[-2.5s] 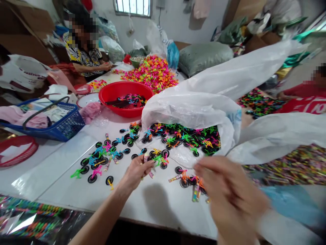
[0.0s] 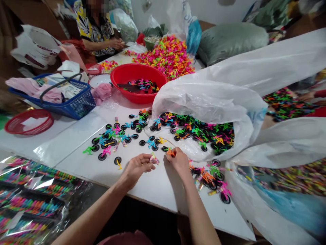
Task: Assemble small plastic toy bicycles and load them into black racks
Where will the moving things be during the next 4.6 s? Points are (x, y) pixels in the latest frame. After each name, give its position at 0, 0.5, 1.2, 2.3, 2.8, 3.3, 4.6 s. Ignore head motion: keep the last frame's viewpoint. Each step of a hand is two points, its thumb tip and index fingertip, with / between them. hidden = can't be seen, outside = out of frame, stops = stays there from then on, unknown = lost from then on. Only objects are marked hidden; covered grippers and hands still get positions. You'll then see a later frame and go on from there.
orange toy bicycle with green fork: (170, 152) (160, 169) (166, 170) hidden hidden hidden hidden
green toy bicycle with pink fork: hidden hidden hidden (158, 150) (161, 162) (164, 174) (164, 149)
left hand: (155, 164)/(154, 158) (156, 169)/(157, 168) (161, 171)/(163, 167) (159, 147)/(158, 146) (158, 159)/(160, 159) (159, 169)/(158, 171) (136, 112)/(139, 112)
right hand: (167, 153)/(170, 154) (160, 165)/(161, 171) (172, 168)/(173, 175) (160, 151)/(160, 146) (162, 158)/(163, 162) (165, 167)/(164, 171) (169, 150)/(163, 146)

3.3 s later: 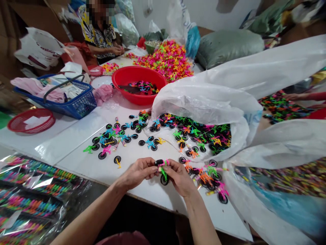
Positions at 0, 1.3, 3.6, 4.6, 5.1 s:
green toy bicycle with pink fork: (163, 172) (164, 149) hidden hidden hidden
yellow toy bicycle with green fork: hidden hidden (188, 147) (178, 141) (168, 165)
bunch of small wrapped candy rolls: (243, 173) hidden hidden (140, 143) (140, 143)
left hand: (159, 168)/(158, 169) (136, 112)/(140, 113) (182, 172)/(177, 169) (152, 156)/(152, 154) (165, 153)/(163, 151)
right hand: (164, 165)/(163, 169) (168, 150)/(162, 146) unknown

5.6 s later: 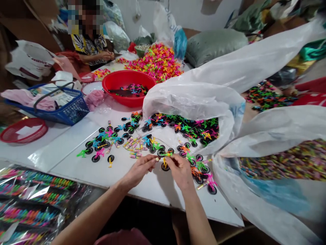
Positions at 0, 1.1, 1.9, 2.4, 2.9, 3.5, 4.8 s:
yellow toy bicycle with green fork: (165, 161) (204, 160) stops
blue toy bicycle: (148, 142) (148, 142) (148, 142) (148, 142) (145, 138) (142, 158) (141, 162)
bunch of small wrapped candy rolls: (134, 145) (134, 145) (130, 145) (134, 150) (129, 157) (132, 151) (131, 154)
left hand: (156, 160)/(159, 162) (137, 159)/(139, 159) (134, 155)/(139, 153) (137, 148)/(139, 146) (135, 158)/(135, 156) (141, 151)/(138, 150) (140, 153)/(137, 154)
right hand: (166, 158)/(166, 164) (158, 152)/(155, 152) (145, 145)/(145, 146) (142, 150)/(143, 153) (146, 143)/(147, 139) (147, 156)/(144, 155) (143, 162)/(143, 163)

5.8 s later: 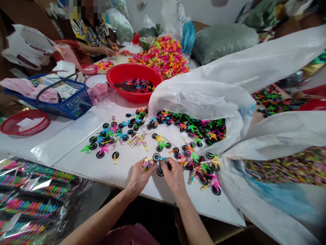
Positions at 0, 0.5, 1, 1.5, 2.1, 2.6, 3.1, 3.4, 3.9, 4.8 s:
green toy bicycle: (162, 144) (161, 148) (158, 158) (153, 169) (216, 156) (223, 155) stops
bunch of small wrapped candy rolls: (148, 163) (142, 158) (138, 157) (138, 164) (142, 155) (136, 142) (138, 145) (135, 144) (128, 141) (136, 149)
left hand: (158, 165)/(156, 165) (148, 156)/(150, 161) (144, 157)/(144, 157) (150, 169)/(145, 170) (148, 160)/(150, 156) (139, 151)/(145, 145) (137, 153)/(143, 153) (138, 151)/(143, 151) (129, 141)/(131, 135) unknown
right hand: (165, 161)/(165, 168) (162, 149)/(161, 141) (156, 157)/(160, 158) (154, 163)/(157, 168) (206, 159)/(207, 153) (175, 159)/(168, 157) (157, 130)/(154, 124) (161, 123)/(159, 118) (159, 148)/(153, 140) unknown

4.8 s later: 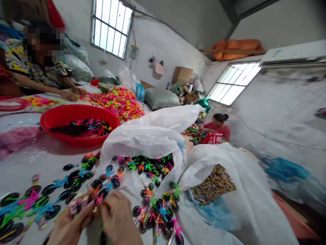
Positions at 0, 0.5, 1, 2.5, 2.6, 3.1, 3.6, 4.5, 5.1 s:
yellow toy bicycle with pink fork: hidden (109, 240) outside hidden hidden hidden hidden hidden hidden
green toy bicycle with green fork: hidden outside outside outside outside outside (107, 235) (108, 228) (102, 244)
bunch of small wrapped candy rolls: (70, 229) (79, 234) outside outside outside outside (92, 237) outside outside

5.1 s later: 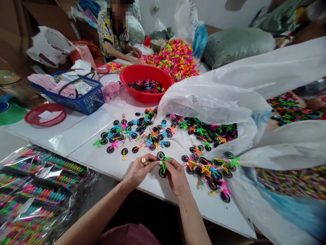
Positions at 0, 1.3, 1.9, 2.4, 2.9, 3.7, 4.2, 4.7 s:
green toy bicycle with green fork: (162, 164) (231, 156) (231, 156) (231, 156) (231, 156) hidden hidden hidden
orange toy bicycle with pink fork: hidden (164, 151) (160, 174) (169, 159) (160, 172) (202, 162) (232, 155) (232, 155)
orange toy bicycle: hidden hidden hidden hidden hidden hidden (159, 122) (168, 150)
bunch of small wrapped candy rolls: (146, 161) (155, 145) (148, 159) (152, 162) hidden hidden hidden hidden
left hand: (159, 161)/(159, 162) (158, 146)/(161, 147) (152, 160)/(153, 157) (153, 165)/(156, 161) (155, 172)/(154, 172) (142, 134)/(143, 133) (141, 136)/(145, 132) (153, 145)/(155, 146)
right hand: (165, 161)/(165, 165) (170, 141)/(167, 144) (167, 174)/(159, 169) (167, 161)/(165, 160) (161, 170)/(161, 174) (220, 146)/(219, 145) (157, 127)/(158, 117) (171, 153)/(169, 144)

